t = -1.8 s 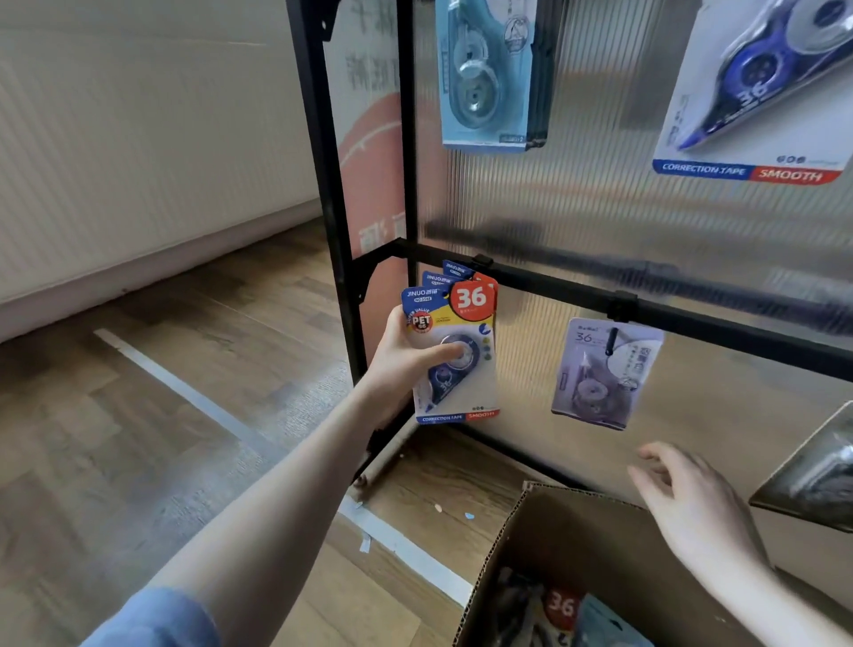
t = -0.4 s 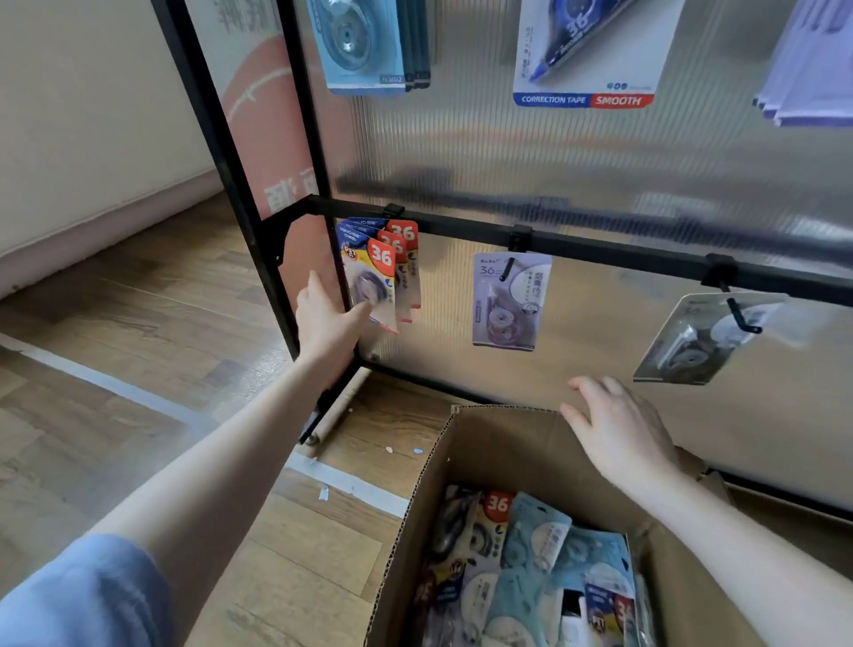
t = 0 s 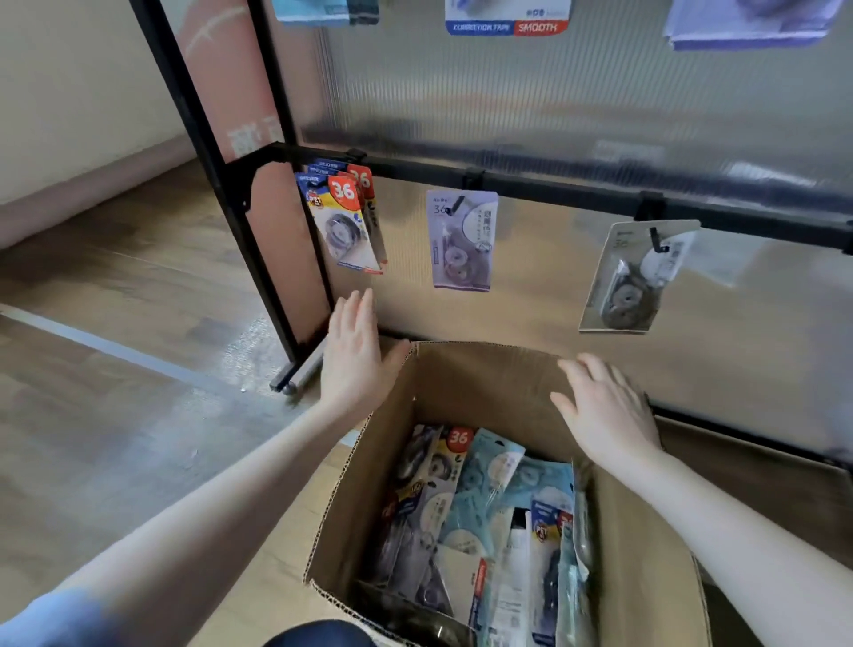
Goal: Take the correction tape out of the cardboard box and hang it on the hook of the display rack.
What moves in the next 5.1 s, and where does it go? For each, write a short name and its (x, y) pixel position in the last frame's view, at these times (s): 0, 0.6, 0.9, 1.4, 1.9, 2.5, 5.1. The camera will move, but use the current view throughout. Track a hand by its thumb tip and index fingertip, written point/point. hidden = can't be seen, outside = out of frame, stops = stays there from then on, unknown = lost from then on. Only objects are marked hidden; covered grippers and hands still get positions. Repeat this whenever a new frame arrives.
blue and red correction tape pack: (411, 474) (411, 474) (411, 474) (429, 470) (437, 494) (449, 489) (480, 377)
light blue correction tape pack: (482, 483) (482, 483) (482, 483) (482, 483) (482, 483) (482, 483) (603, 370)
left hand: (402, 336)/(364, 288) (484, 427)/(461, 387) (436, 452)/(419, 440) (448, 460)/(433, 455) (453, 476)/(443, 452) (478, 489)/(439, 436) (508, 375)/(461, 333)
right hand: (553, 388)/(560, 359) (578, 432)/(582, 401) (575, 434)/(581, 406) (574, 434)/(577, 402) (572, 436)/(577, 406) (565, 442)/(571, 418) (614, 346)/(614, 348)

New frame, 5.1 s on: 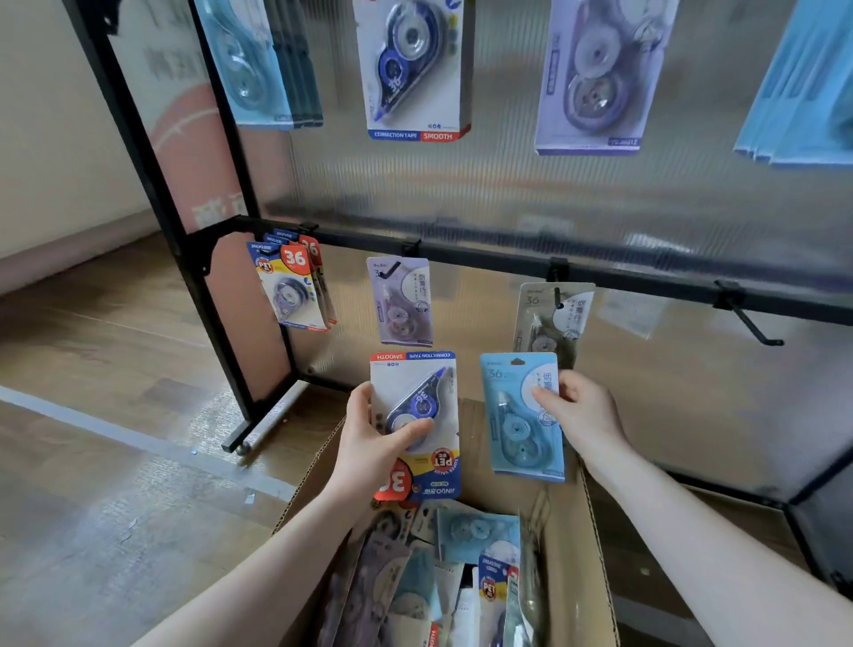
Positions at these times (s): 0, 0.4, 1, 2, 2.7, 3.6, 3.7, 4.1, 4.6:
blue and red correction tape pack: (414, 427) (497, 401) (600, 415) (561, 418) (551, 426) (554, 415) (545, 416) (484, 419) (369, 435)
light blue correction tape pack: (522, 415) (634, 398) (794, 400) (760, 370) (761, 373) (763, 374) (773, 372) (744, 379) (744, 379)
left hand: (434, 423)/(393, 385) (513, 401)/(468, 353) (615, 417)/(570, 363) (560, 407)/(546, 393) (555, 408)/(537, 389) (562, 414)/(542, 378) (559, 410)/(533, 373) (485, 428)/(474, 381) (368, 429)/(371, 396)
right hand: (533, 393)/(532, 395) (635, 366)/(634, 372) (803, 354)/(806, 388) (778, 347)/(769, 357) (774, 347)/(765, 359) (780, 348)/(774, 330) (780, 349)/(783, 317) (724, 338)/(718, 301) (493, 383)/(479, 344)

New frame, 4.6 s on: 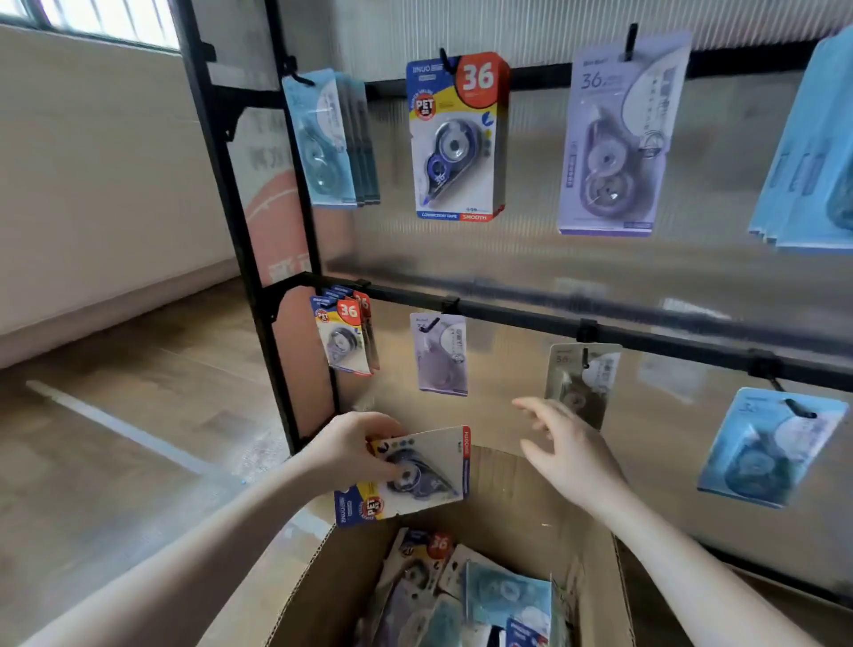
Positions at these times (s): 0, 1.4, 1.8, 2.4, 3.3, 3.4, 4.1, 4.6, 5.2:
blue and red correction tape pack: (404, 475) (358, 415) (319, 366) (312, 345) (327, 341) (323, 342) (334, 337) stops
left hand: (403, 469)/(408, 438) (314, 430)/(307, 403) (287, 415)/(281, 396) (285, 409)/(283, 391) (274, 414)/(268, 403) (272, 414)/(267, 403) (274, 415)/(268, 401) (303, 418)/(295, 404) (459, 491)/(449, 465)
right hand: (522, 436)/(510, 397) (376, 440)/(392, 432) (332, 384)/(342, 373) (315, 356)/(328, 351) (327, 360)/(338, 360) (323, 362)/(334, 365) (351, 365)/(357, 369) (392, 400)/(397, 392) (549, 489)/(546, 469)

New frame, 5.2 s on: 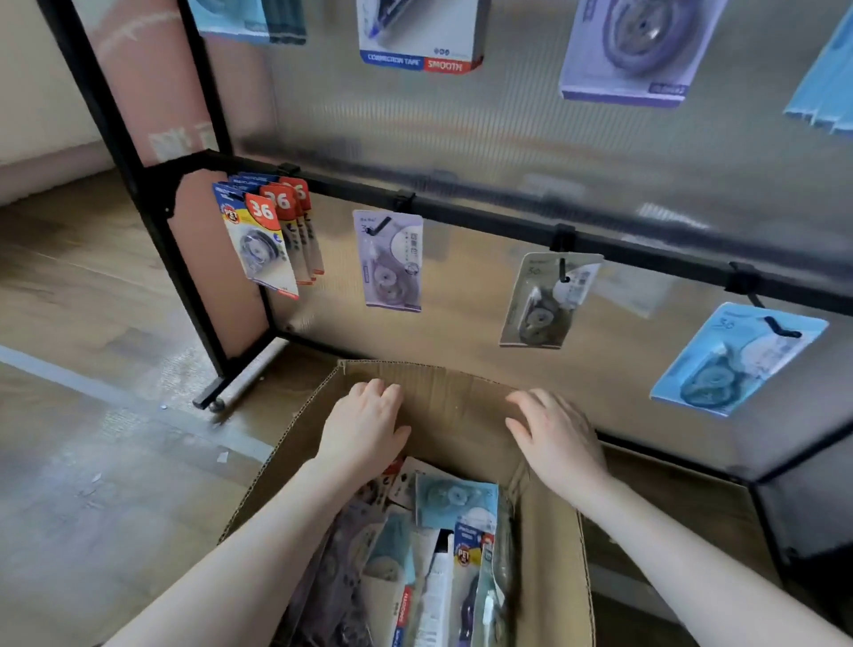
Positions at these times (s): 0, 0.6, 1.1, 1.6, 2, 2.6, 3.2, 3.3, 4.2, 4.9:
purple correction tape pack: (344, 560) (344, 560) (344, 560) (367, 571) (374, 570) (359, 572) (346, 492) (348, 485) (340, 483) (341, 473)
purple correction tape pack: hidden hidden hidden (366, 590) (366, 590) (366, 590) (366, 590) (366, 590) (352, 576) (417, 506)
left hand: (411, 416)/(399, 388) (385, 536)/(371, 497) (381, 563)/(373, 497) (369, 550)/(371, 490) (376, 546)/(362, 525) (378, 587)/(361, 549) (354, 503)/(343, 471) (354, 497)/(341, 467) (347, 493)/(334, 466) (352, 482)/(345, 456)
right hand: (507, 410)/(504, 389) (536, 456)/(529, 438) (536, 449)/(527, 442) (538, 449)/(528, 443) (534, 448)/(523, 441) (526, 445)/(515, 440) (487, 448)/(486, 442) (467, 455)/(471, 448) (353, 604)/(399, 606) (451, 487)/(445, 475)

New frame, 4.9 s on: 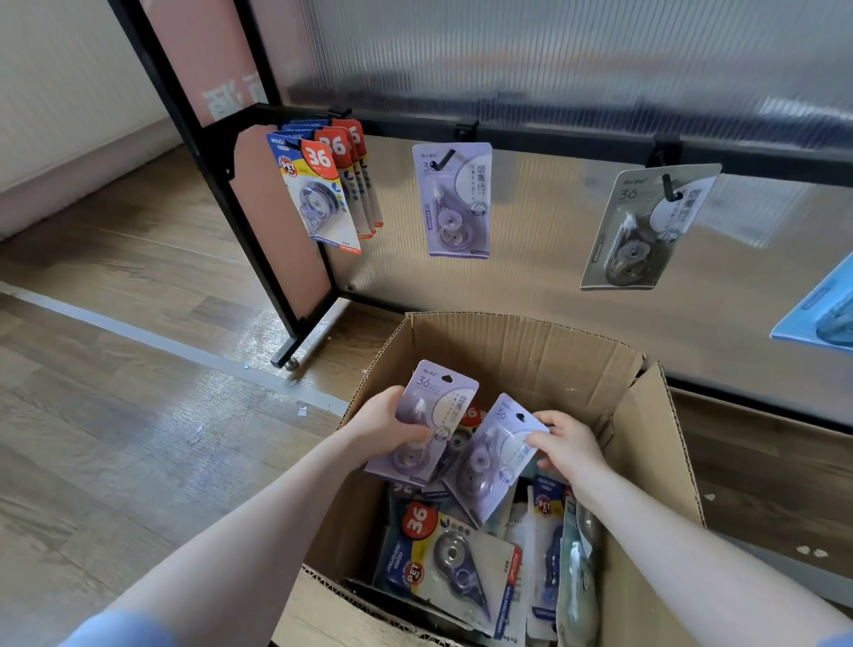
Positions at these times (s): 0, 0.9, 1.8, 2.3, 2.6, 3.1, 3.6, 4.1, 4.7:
purple correction tape pack: (424, 423) (422, 290) (433, 218) (442, 209) (450, 200) (445, 153) stops
purple correction tape pack: (494, 458) (543, 337) (549, 304) (548, 311) (547, 308) (495, 238) (440, 234) (445, 241) (451, 212)
left hand: (430, 433)/(420, 408) (433, 302)/(421, 286) (434, 226)/(426, 216) (441, 219)/(426, 219) (422, 219)/(405, 212) (337, 290)/(322, 278) (325, 306)/(311, 295) (347, 300)/(329, 273) (359, 302)/(340, 276)
right hand: (530, 439)/(523, 427) (556, 302)/(557, 299) (565, 260)/(561, 257) (561, 270)/(560, 265) (560, 266)/(559, 266) (496, 175)/(498, 176) (440, 157)/(442, 168) (454, 162)/(446, 154) (482, 171)/(480, 149)

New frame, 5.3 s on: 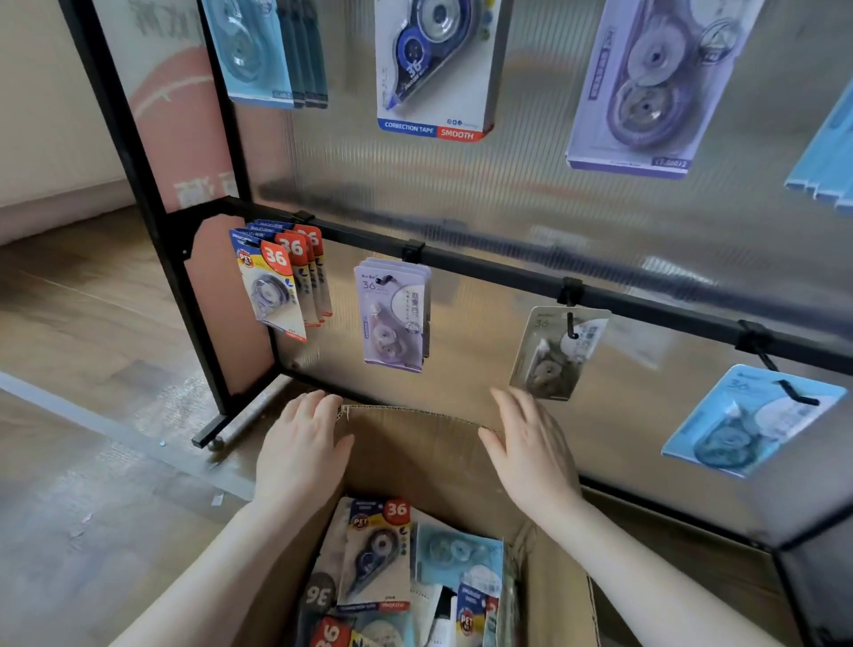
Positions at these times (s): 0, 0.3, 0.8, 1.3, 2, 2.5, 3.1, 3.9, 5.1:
blue and red correction tape pack: (376, 554) (376, 554) (376, 554) (391, 580) (392, 553) (360, 523) (358, 545) (354, 539) (400, 444)
blue and red correction tape pack: (476, 616) (476, 616) (476, 616) (476, 616) (476, 616) (476, 616) (476, 616) (450, 629) (533, 478)
left hand: (341, 452)/(331, 418) (393, 474)/(385, 433) (413, 527)/(399, 503) (410, 560)/(385, 545) (413, 571)/(402, 554) (379, 539)/(366, 512) (367, 560)/(355, 520) (364, 555)/(354, 519) (408, 465)/(395, 432)
right hand: (482, 420)/(491, 380) (510, 469)/(516, 428) (525, 509)/(522, 468) (518, 506)/(513, 462) (513, 512)/(507, 471) (474, 552)/(476, 523) (470, 598)/(464, 572) (450, 588)/(456, 569) (545, 443)/(554, 441)

